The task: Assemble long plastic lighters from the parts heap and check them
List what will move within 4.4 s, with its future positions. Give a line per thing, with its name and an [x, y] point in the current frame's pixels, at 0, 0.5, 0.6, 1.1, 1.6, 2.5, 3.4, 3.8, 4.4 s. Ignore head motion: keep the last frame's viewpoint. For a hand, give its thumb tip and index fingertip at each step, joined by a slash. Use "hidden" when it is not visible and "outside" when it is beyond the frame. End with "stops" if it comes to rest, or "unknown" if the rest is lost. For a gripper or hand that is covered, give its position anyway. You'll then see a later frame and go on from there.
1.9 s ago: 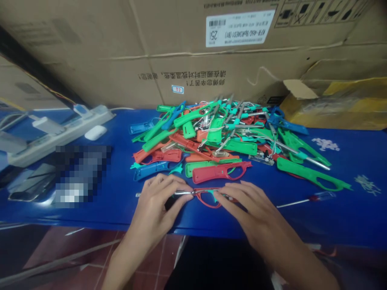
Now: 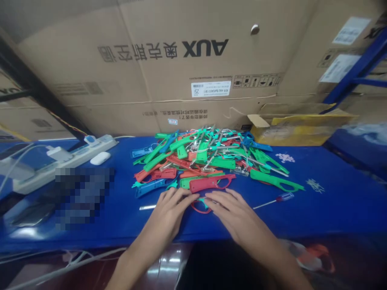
red lighter body with metal nozzle: [201, 204] [201, 206] [201, 204] [200, 204] [201, 207] [204, 204] stops
left hand: [182, 205]/[202, 197] [188, 202]/[205, 198] [187, 202]/[205, 198] [189, 201]/[201, 198] [185, 203]/[200, 201] [192, 204]/[194, 199] [198, 208]/[205, 199] [197, 207]/[204, 200] [198, 207]/[202, 204]
right hand: [222, 213]/[202, 206] [224, 214]/[203, 206] [225, 213]/[203, 206] [226, 212]/[203, 207] [227, 212]/[204, 208] [217, 212]/[210, 207] [215, 212]/[212, 202] stops

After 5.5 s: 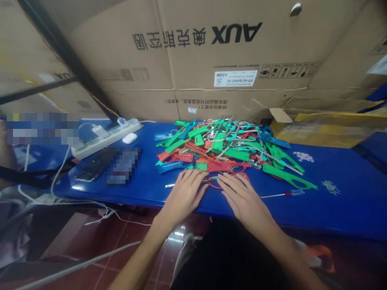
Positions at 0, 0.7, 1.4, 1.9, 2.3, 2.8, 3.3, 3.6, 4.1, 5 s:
red lighter body with metal nozzle: [214, 181] [217, 181] [220, 181] stops
crimson lighter shell: [227, 167] [227, 167] [227, 167] [227, 167] [227, 167] [222, 166] [233, 158] [239, 145] [252, 168] [252, 168]
green lighter shell: [203, 166] [203, 166] [203, 166] [203, 166] [203, 166] [203, 166] [203, 166] [203, 166] [263, 134] [267, 141]
red lighter shell: [201, 151] [201, 151] [201, 151] [201, 151] [201, 151] [201, 151] [201, 151] [206, 146] [206, 144] [208, 147]
left hand: [208, 185]/[210, 176] [206, 182]/[210, 180] [205, 184]/[207, 176] [205, 183]/[206, 180] [205, 183]/[207, 180] [206, 183]/[205, 173] [214, 170]/[215, 166] [214, 163]/[218, 156] [211, 161]/[217, 156] [218, 150]/[213, 153]
right hand: [225, 192]/[216, 181] [225, 192]/[218, 183] [245, 188]/[241, 172] [268, 173]/[264, 169] [262, 165]/[257, 159] [222, 169]/[221, 164] [244, 157]/[245, 155] [245, 151]/[236, 144] [278, 130]/[267, 123] [283, 137]/[295, 128]

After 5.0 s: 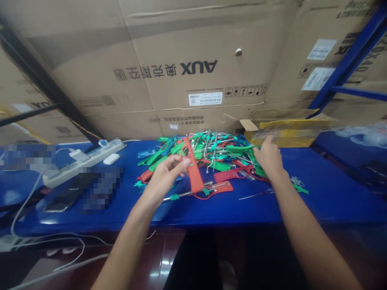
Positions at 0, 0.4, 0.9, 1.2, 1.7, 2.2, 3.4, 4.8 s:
red lighter body with metal nozzle: [206, 191] [204, 191] [203, 191] [205, 192] [197, 202] [204, 198] [199, 198] [198, 199]
orange-red lighter cover shell: [193, 167] [207, 183] [220, 189] [221, 189] [211, 194] [222, 187] [219, 189] [204, 191]
left hand: [192, 161]/[189, 165] [204, 183]/[201, 189] [192, 199]/[190, 191] [190, 195]/[192, 191] [184, 197]/[187, 190] [197, 204]/[197, 190] [199, 204]/[195, 194] [181, 193]/[186, 182]
right hand: [253, 143]/[260, 135] [218, 198]/[216, 171] [222, 195]/[217, 185] [224, 195]/[219, 183] [217, 198]/[213, 187] [224, 191]/[221, 182] [221, 193]/[218, 187] [209, 196]/[205, 186]

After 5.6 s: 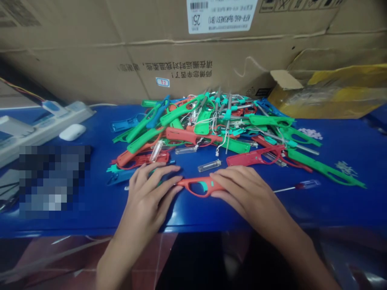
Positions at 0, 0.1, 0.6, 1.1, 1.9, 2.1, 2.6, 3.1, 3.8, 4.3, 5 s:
red lighter body with metal nozzle: [198, 187] [197, 186] [200, 187] [199, 187] [199, 187] [199, 187] [195, 190] [216, 211] [229, 224] [243, 254] outside
orange-red lighter cover shell: [210, 186] [209, 185] [212, 187] [211, 185] [210, 186] [211, 186] [207, 190] [231, 222] [231, 242] [237, 265] outside
left hand: [180, 187]/[185, 180] [180, 186]/[185, 180] [182, 188]/[187, 180] [182, 188]/[185, 180] [181, 187]/[184, 183] [181, 187]/[184, 182] [173, 185]/[181, 181] [174, 194]/[202, 186] [250, 226]/[251, 221] [263, 255]/[261, 245] [285, 288]/[267, 223]
right hand: [216, 192]/[210, 179] [216, 193]/[210, 180] [216, 195]/[211, 180] [217, 194]/[211, 181] [215, 190]/[210, 179] [215, 192]/[212, 180] [209, 197]/[204, 178] [231, 229]/[236, 254] [379, 246]/[296, 199] [270, 218]/[233, 199] unknown

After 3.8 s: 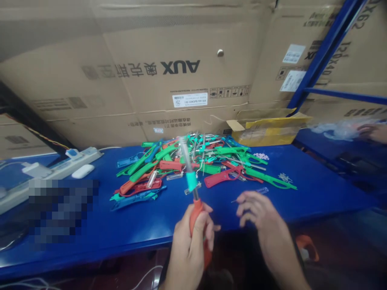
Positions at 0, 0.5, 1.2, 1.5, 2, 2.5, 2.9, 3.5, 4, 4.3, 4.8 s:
red lighter body with metal nozzle: [198, 214] [203, 227] [210, 243] [205, 236] [171, 200] [182, 199] [184, 206] [181, 202] [173, 201] [172, 202] [168, 204]
orange-red lighter cover shell: [199, 226] [200, 233] [208, 249] [203, 243] [173, 223] [189, 233] [181, 234] [179, 220] [170, 217] stops
left hand: [206, 209]/[214, 214] [214, 225]/[219, 227] [222, 237]/[222, 212] [218, 233]/[219, 208] [167, 183]/[182, 183] [162, 180]/[181, 196] [185, 188]/[191, 192] [191, 187]/[190, 189] [177, 189]/[179, 186] [177, 188]/[175, 189] [177, 189]/[177, 189]
right hand: [267, 209]/[239, 196] [209, 197]/[196, 195] [219, 220]/[207, 221] [210, 222]/[200, 204] [298, 177]/[301, 178] unknown

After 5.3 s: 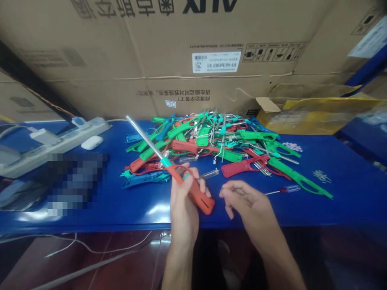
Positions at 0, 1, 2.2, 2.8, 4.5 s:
red lighter body with metal nozzle: [183, 178] [182, 177] [179, 175] [178, 178] [191, 167]
left hand: [190, 171]/[189, 165] [182, 170]/[184, 158] [177, 170]/[183, 161] [176, 173]/[182, 164] [182, 172]/[208, 167]
right hand: [224, 187]/[223, 188] [214, 201]/[212, 205] [215, 203]/[213, 210] [212, 204]/[208, 209] [296, 199]/[292, 182]

